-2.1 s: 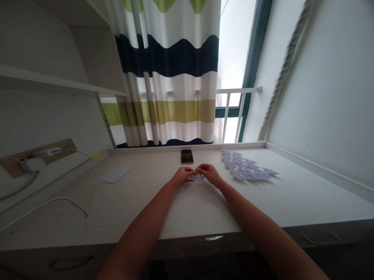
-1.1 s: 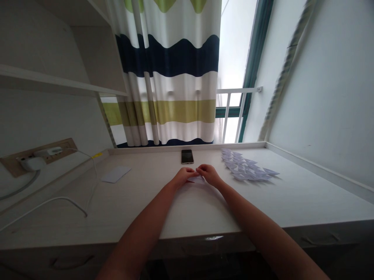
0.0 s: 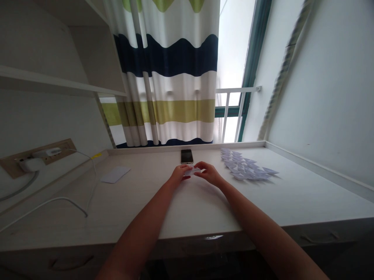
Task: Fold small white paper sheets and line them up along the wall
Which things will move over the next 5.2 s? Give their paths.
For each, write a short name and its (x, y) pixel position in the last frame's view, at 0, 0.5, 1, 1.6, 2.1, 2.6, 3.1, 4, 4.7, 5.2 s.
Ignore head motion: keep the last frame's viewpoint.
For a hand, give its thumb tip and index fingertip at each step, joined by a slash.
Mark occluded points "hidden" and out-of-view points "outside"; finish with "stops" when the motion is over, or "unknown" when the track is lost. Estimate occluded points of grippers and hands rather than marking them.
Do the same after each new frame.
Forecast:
right hand: (194, 173)/(194, 168) (196, 170)/(194, 170) (199, 167)/(199, 168) (198, 165)/(201, 166) (198, 164)/(201, 165) (197, 165)/(199, 165) stops

